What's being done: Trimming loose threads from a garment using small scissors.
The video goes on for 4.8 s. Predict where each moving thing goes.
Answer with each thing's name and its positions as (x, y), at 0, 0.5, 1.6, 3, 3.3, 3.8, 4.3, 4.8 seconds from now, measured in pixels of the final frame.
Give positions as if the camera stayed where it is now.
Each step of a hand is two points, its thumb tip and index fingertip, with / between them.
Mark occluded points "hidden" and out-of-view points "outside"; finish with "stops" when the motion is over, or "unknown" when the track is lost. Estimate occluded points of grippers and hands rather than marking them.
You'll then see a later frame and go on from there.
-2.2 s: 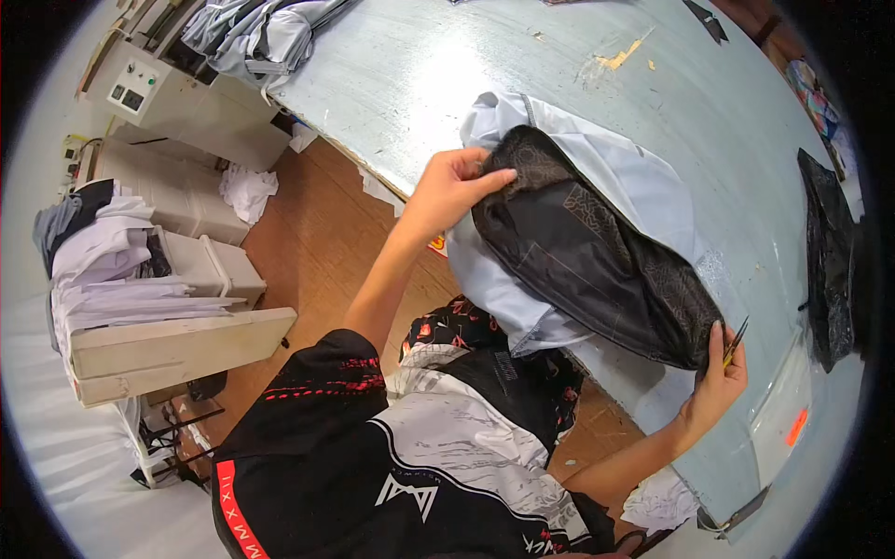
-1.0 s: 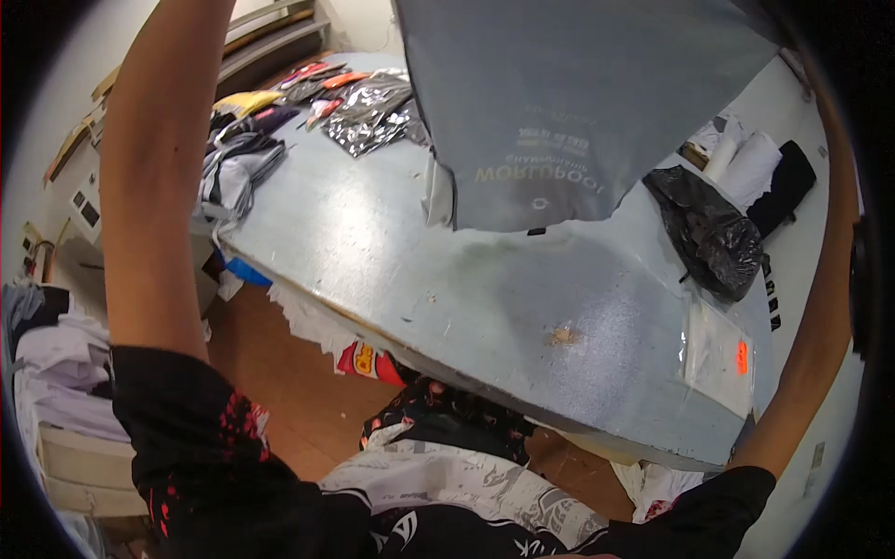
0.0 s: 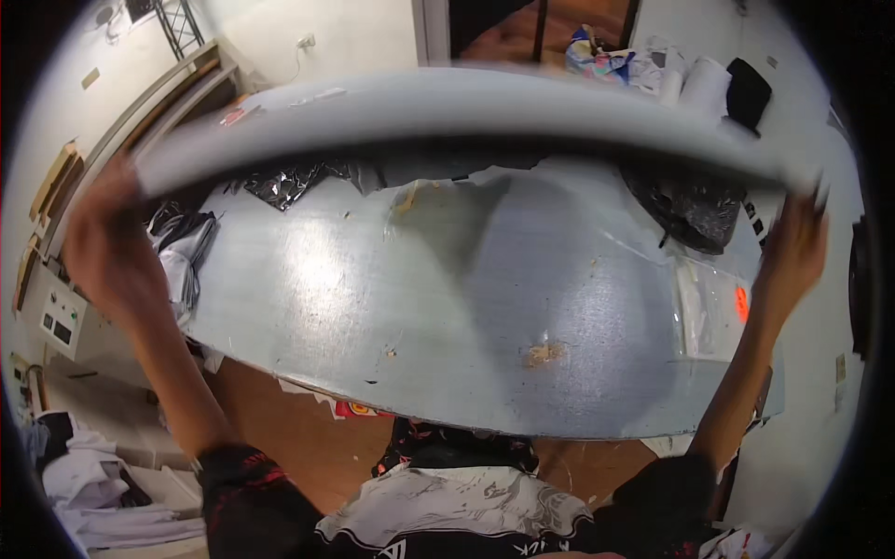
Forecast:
light blue shirt with black collar: (447, 119) (422, 308) (416, 298) (412, 285) (415, 285) stops
yellow-handled thread snips: (815, 203) (533, 417) (486, 254) (442, 229) (450, 223) (453, 211) (453, 221) (459, 217)
left hand: (84, 221)/(98, 201) (300, 362)/(302, 350) (404, 240)/(414, 227) (417, 222)/(417, 221) (417, 223)/(416, 221) (416, 222)/(415, 221) (424, 231)/(425, 224) (422, 229)/(422, 229)
right hand: (784, 207)/(786, 200) (523, 412)/(525, 398) (470, 260)/(474, 257) (435, 234)/(435, 221) (446, 227)/(445, 219) (449, 219)/(451, 211) (441, 225)/(443, 224) (447, 221)/(447, 221)

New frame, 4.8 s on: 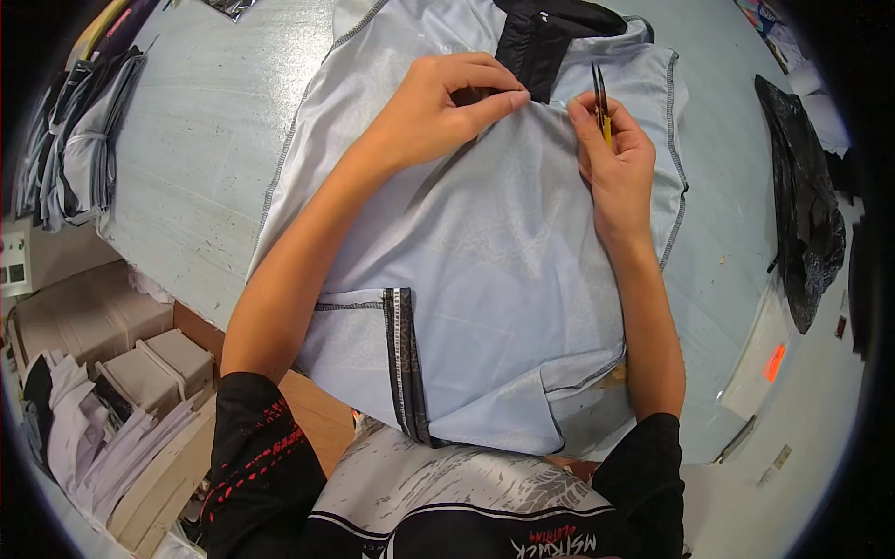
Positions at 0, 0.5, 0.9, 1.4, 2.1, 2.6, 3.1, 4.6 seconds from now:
light blue shirt with black collar: (482, 224) (483, 222) (483, 223) (481, 222) (495, 242) (531, 319) (541, 334) (564, 311)
yellow-handled thread snips: (603, 112) (579, 117) (601, 111) (626, 114) (618, 183) (639, 294) (645, 302) (618, 270)
left hand: (516, 102)/(513, 97) (517, 103)/(516, 100) (510, 96)/(510, 99) (508, 94)/(505, 100) (532, 141)/(528, 126) (573, 257)/(567, 245) (574, 285)/(577, 278) (582, 275)/(584, 269)
right hand: (576, 106)/(571, 103) (551, 116)/(547, 102) (570, 106)/(565, 104) (595, 111)/(585, 107) (595, 176)/(607, 145) (625, 289)/(637, 267) (630, 299)/(640, 278) (617, 294)/(623, 254)

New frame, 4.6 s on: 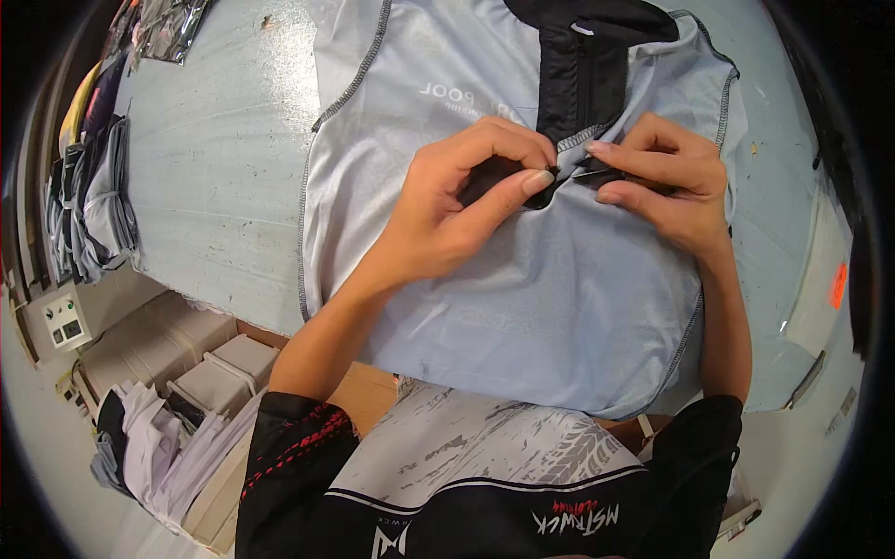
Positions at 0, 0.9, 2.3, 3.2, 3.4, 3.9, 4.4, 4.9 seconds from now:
light blue shirt with black collar: (524, 231) (523, 238) (523, 244) (509, 267) (509, 267) (512, 256) (500, 268) (496, 276)
yellow-handled thread snips: (601, 170) (594, 181) (655, 150) (642, 185) (684, 176) (632, 192) (660, 190) (624, 187)
left hand: (537, 181)/(538, 173) (537, 186)/(540, 177) (544, 191)/(545, 183) (543, 195)/(546, 187) (536, 176)/(529, 162) (515, 190)/(542, 168) (532, 173)/(537, 163) (549, 195)/(550, 180)
right hand: (611, 203)/(598, 148) (606, 208)/(592, 157) (649, 174)/(631, 127) (585, 205)/(575, 152) (628, 195)/(628, 160) (598, 202)/(593, 175) (611, 202)/(611, 170) (580, 187)/(580, 165)

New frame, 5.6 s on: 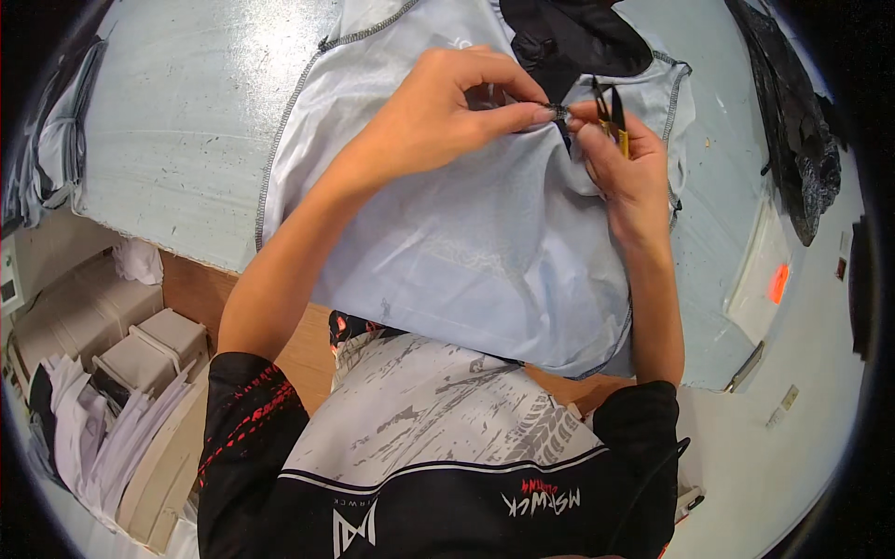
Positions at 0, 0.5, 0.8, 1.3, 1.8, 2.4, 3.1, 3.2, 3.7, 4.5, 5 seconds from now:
light blue shirt with black collar: (482, 196) (493, 192) (500, 181) (507, 174) (499, 167) (496, 167) (493, 172) (492, 174) (489, 175) (516, 179) (526, 184)
yellow-handled thread snips: (613, 120) (625, 123) (633, 142) (609, 163) (591, 176) (611, 166) (566, 161) (571, 156) (572, 164) (608, 162) (617, 149)
left hand: (539, 117)/(536, 110) (521, 115)/(535, 111) (517, 114)/(532, 108) (502, 126)/(523, 120) (503, 132)/(521, 129) (496, 125)/(524, 123) (493, 128)/(526, 126) (494, 128)/(524, 124) (495, 129)/(524, 121) (495, 126)/(503, 123) (494, 128)/(511, 129)
right hand: (579, 125)/(574, 110) (590, 122)/(583, 117) (637, 128)/(600, 126) (582, 198)/(583, 135) (563, 190)/(589, 139) (579, 176)/(609, 132) (563, 180)/(581, 147) (572, 176)/(590, 149) (569, 178)/(590, 144) (568, 163)/(570, 138) (584, 144)/(584, 116)

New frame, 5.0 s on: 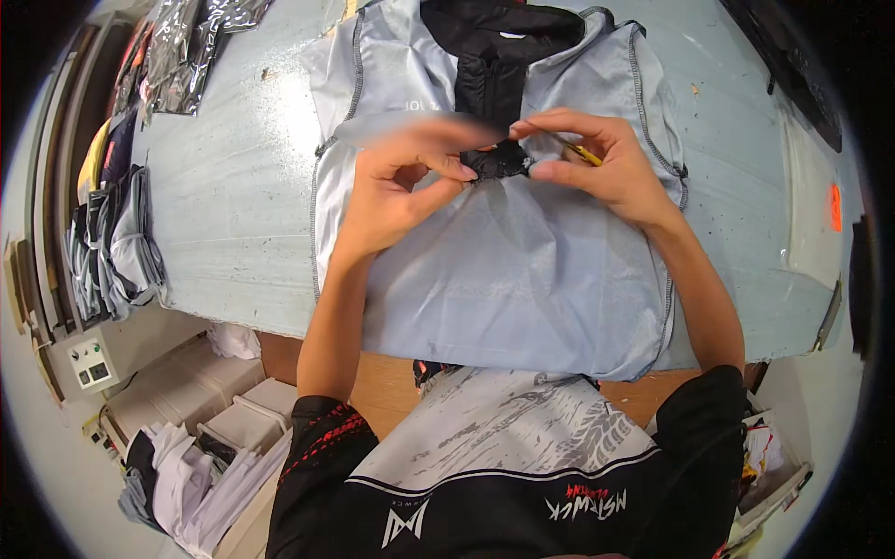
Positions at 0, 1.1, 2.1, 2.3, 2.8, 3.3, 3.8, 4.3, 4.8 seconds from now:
light blue shirt with black collar: (501, 217) (486, 229) (488, 229) (488, 230) (488, 231) (486, 233) (484, 234) stops
yellow-handled thread snips: (576, 148) (575, 173) (528, 165) (527, 160) (532, 163) (541, 164) (542, 165) (550, 155) (526, 168)
left hand: (459, 178)/(466, 176) (481, 158)/(488, 147) (484, 166)/(491, 154) (485, 169)/(493, 156) (483, 169)/(491, 156) (485, 174)/(490, 160) (484, 175)/(489, 160) (486, 173)/(492, 162) (483, 162)/(488, 135)
right hand: (543, 158)/(533, 132) (529, 186)/(516, 135) (532, 186)/(520, 143) (533, 181)/(519, 144) (535, 184)/(520, 142) (535, 182)/(516, 149) (538, 178)/(517, 147) (542, 169)/(520, 140) (533, 182)/(521, 143)

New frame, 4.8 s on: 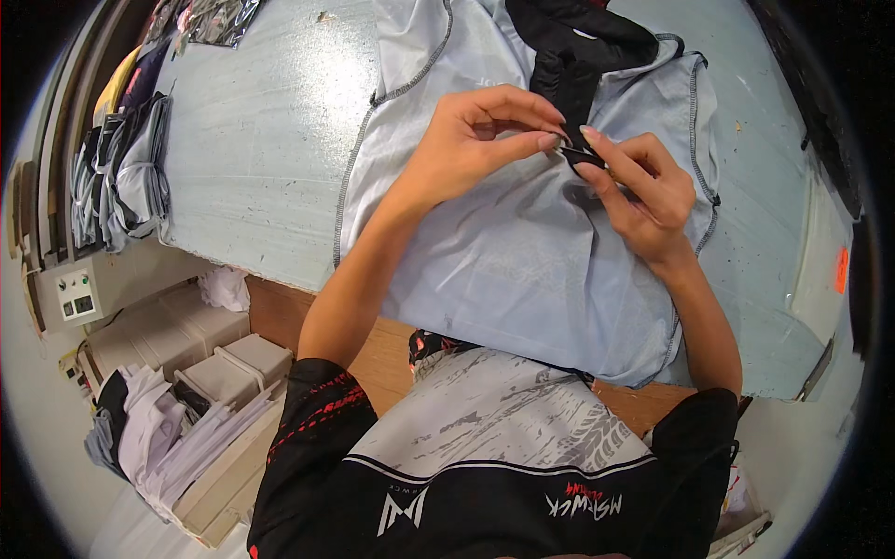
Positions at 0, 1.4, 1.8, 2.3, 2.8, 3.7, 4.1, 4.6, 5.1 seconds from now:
yellow-handled thread snips: (587, 157) (620, 145) (604, 152) (612, 143) (615, 127) (618, 127) (601, 155) (597, 151) (584, 143)
left hand: (547, 141)/(556, 117) (550, 146)/(549, 118) (552, 148)/(540, 117) (552, 144)/(534, 111) (553, 148)/(543, 119) (556, 146)/(555, 142) stops
right hand: (588, 172)/(589, 132) (590, 146)/(595, 111) (576, 149)/(574, 133) (580, 143)/(576, 135) (592, 131)/(587, 124) (617, 141)/(605, 116) (606, 171)/(596, 126) (606, 162)/(596, 123) (604, 160)/(591, 129)

